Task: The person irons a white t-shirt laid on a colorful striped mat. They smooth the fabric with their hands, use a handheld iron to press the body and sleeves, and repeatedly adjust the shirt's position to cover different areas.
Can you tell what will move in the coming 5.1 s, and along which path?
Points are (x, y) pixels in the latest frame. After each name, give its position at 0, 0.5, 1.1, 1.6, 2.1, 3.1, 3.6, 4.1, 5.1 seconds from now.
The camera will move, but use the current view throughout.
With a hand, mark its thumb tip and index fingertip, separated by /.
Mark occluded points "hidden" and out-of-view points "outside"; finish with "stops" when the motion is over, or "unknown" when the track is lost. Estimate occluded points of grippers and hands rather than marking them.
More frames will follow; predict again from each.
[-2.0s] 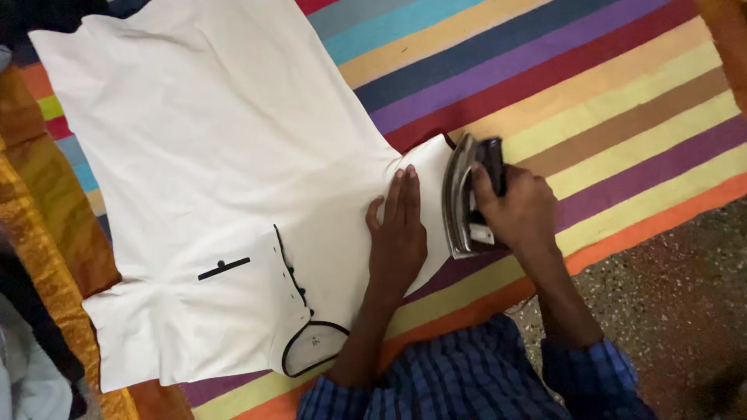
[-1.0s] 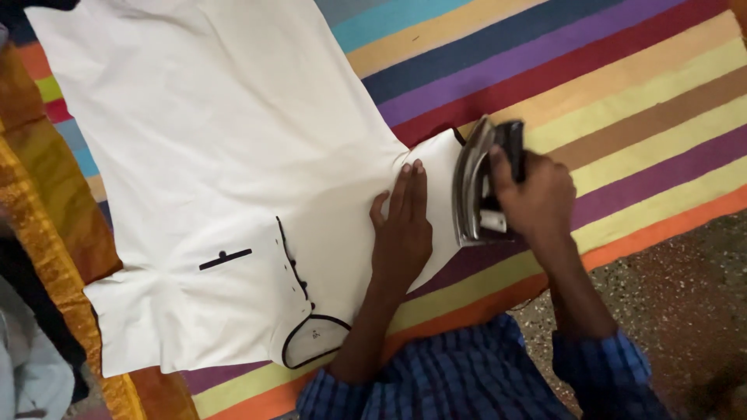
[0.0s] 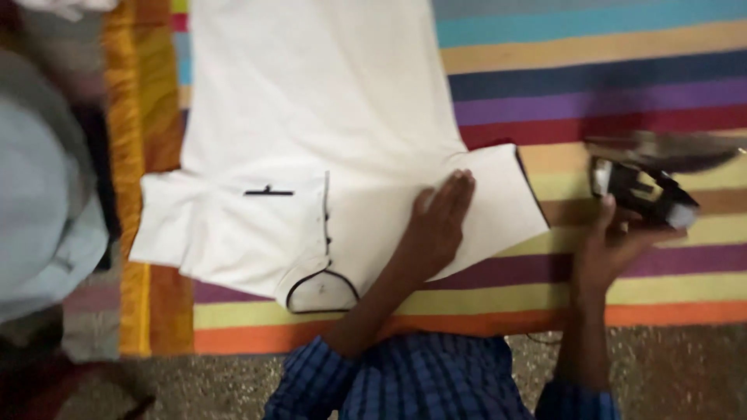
white t-shirt with black trim: (321, 128) (342, 113) (319, 107) (331, 116) (330, 113) (266, 102) (406, 142) (408, 52) (396, 69)
left hand: (453, 222)/(468, 179) (336, 261)/(332, 244) (228, 281)/(204, 269) (214, 260)/(218, 238) (182, 242)/(188, 231) outside outside outside (240, 205)/(252, 212)
right hand: (608, 207)/(677, 218) (533, 205)/(573, 194) (523, 177)/(555, 163) (478, 239)/(470, 221) (460, 256)/(454, 232) (700, 30)/(700, 33) outside outside (539, 207)/(544, 207)

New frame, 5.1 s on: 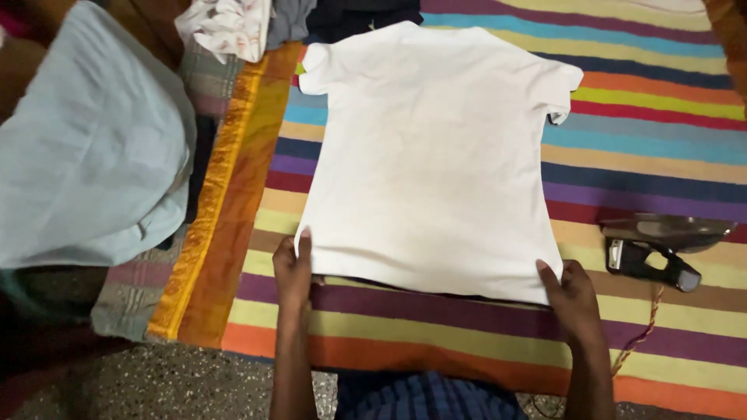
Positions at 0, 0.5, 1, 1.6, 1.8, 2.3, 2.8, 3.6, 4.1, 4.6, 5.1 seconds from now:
white t-shirt with black trim: (430, 163) (427, 173) (435, 161) (429, 168) (433, 154) (427, 158) (425, 159) (426, 164) (433, 163) (438, 169) (433, 187)
left hand: (308, 235)/(311, 246) (300, 267)/(290, 268) (282, 262)/(267, 262) (435, 181)/(433, 173) (453, 173)/(452, 165) (455, 185)/(457, 162) (453, 183)/(456, 161) (443, 192)/(444, 171) (305, 98)/(287, 90) (291, 116)/(277, 119) (341, 148)/(337, 131)
right hand: (539, 264)/(543, 271) (552, 286)/(566, 277) (559, 289)/(582, 276) (559, 104)/(583, 97) (550, 95)/(555, 76) (547, 64)/(566, 76) (592, 75)/(601, 73) (553, 137)/(574, 115) (559, 141)/(555, 128) (559, 151)/(556, 141) (545, 155)/(555, 152)

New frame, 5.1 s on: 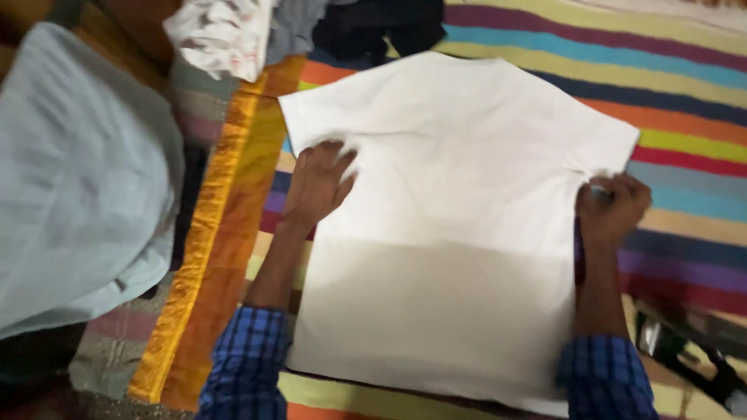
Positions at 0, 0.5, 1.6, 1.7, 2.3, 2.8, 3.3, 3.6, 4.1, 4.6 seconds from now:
white t-shirt with black trim: (449, 216) (441, 239) (420, 309) (421, 315) (408, 321) (402, 318) (407, 320) (410, 318) (404, 316) (414, 324)
left hand: (348, 170)/(345, 149) (322, 300)/(300, 292) outside/(387, 406) outside/(427, 411) (420, 409)/(428, 390) (415, 407)/(422, 400) (420, 413)/(427, 403) (437, 417)/(437, 411) (287, 381)/(274, 361) (255, 380)/(247, 385)
right hand: (585, 188)/(597, 186) (550, 327)/(593, 321) outside/(514, 416) outside/(510, 412) outside/(524, 392) outside/(546, 408) outside/(547, 411) outside outside outside/(505, 409)

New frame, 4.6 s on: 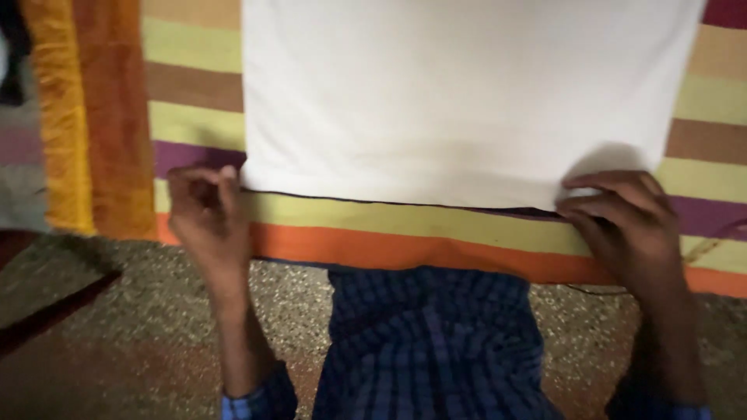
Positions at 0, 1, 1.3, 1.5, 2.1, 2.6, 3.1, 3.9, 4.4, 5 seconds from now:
white t-shirt with black trim: (461, 87) (439, 100) (438, 108) (438, 110) (443, 107) (442, 107) (437, 105) (435, 105) (419, 94) (386, 87)
left hand: (232, 170)/(223, 175) (485, 236)/(500, 217) (500, 226)/(510, 209) (498, 218)/(505, 207) (505, 223)/(501, 220) (506, 224)/(505, 219) (505, 220)/(505, 210) (507, 233)/(522, 213) (534, 246)/(570, 215) (565, 288)/(604, 223)
right hand: (563, 214)/(569, 200) (543, 209)/(551, 195) (551, 209)/(553, 197) (547, 216)/(548, 204) (537, 232)/(549, 224) (535, 222)/(548, 214) (526, 226)/(540, 219) (532, 236)/(540, 229) outside outside

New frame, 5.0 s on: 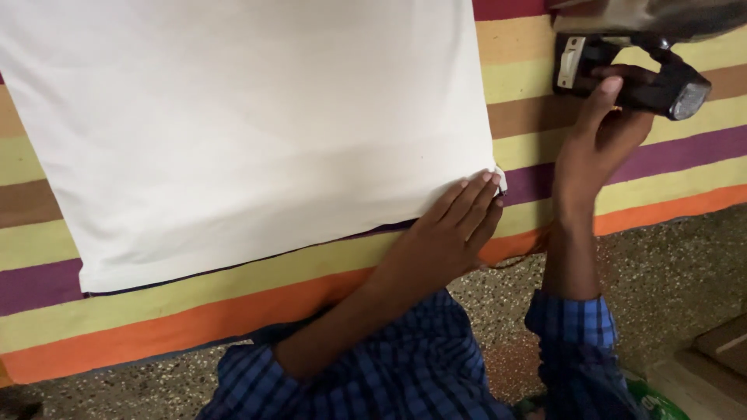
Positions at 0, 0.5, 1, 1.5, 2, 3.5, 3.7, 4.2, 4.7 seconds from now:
white t-shirt with black trim: (257, 117) (281, 108) (280, 111) (287, 120) (290, 133) (283, 138) (291, 133) (306, 131) (305, 135)
steel iron with black handle: (636, 49) (613, 92) (457, 81) (466, 128) (471, 186) (432, 179) (427, 169) (419, 140) (430, 170)
left hand: (478, 266)/(493, 199) (365, 252)/(377, 213) (373, 236)/(383, 200) (352, 230)/(356, 211) (348, 245)/(357, 220) (381, 231)/(376, 227) (383, 231)/(381, 228) (390, 234)/(395, 216) (386, 237)/(391, 224)
right hand: (609, 89)/(614, 79) (666, 70)/(644, 95) (466, 38)/(492, 75) (487, 117)/(504, 135) (497, 210)/(510, 180) (459, 199)/(469, 175) (443, 183)/(458, 164) (409, 131)/(441, 156) (434, 165)/(459, 174)

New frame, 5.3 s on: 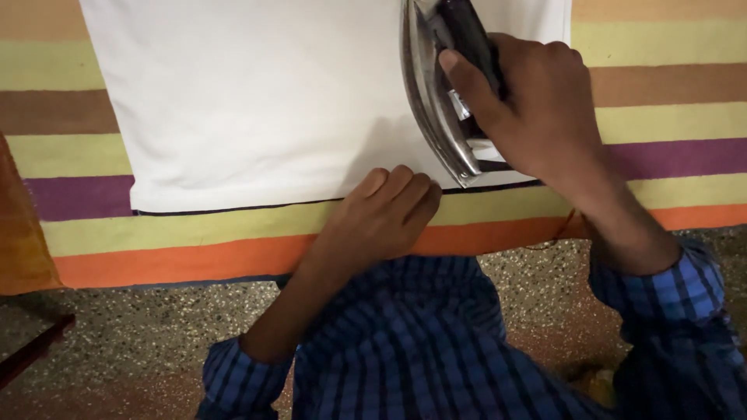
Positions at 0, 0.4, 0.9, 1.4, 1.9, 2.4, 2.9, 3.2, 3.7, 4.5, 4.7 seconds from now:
white t-shirt with black trim: (333, 87) (327, 84) (323, 90) (320, 94) (320, 98) (318, 102) stops
steel iron with black handle: (453, 82) (472, 111) (442, 77) (462, 117) (461, 147) (451, 154) (434, 143) (420, 139) (410, 131) (445, 149) (436, 151)
left hand: (419, 204)/(426, 185) (419, 207)/(432, 189) (418, 206)/(432, 185) (416, 208)/(423, 193) (384, 204)/(389, 192) (381, 213)/(388, 199) (388, 205)/(392, 197) (388, 211)/(393, 198) (391, 214)/(401, 199) (387, 216)/(398, 202) (385, 219)/(396, 203)
right hand: (453, 63)/(476, 89) (479, 104)/(497, 117) (444, 46)/(471, 88) (472, 116)/(493, 116) (479, 170)/(494, 130) (474, 184)/(489, 141) (441, 153)/(479, 148) (420, 141)/(457, 145) (409, 134)/(454, 140) (457, 163)/(487, 145) (449, 172)/(482, 151)

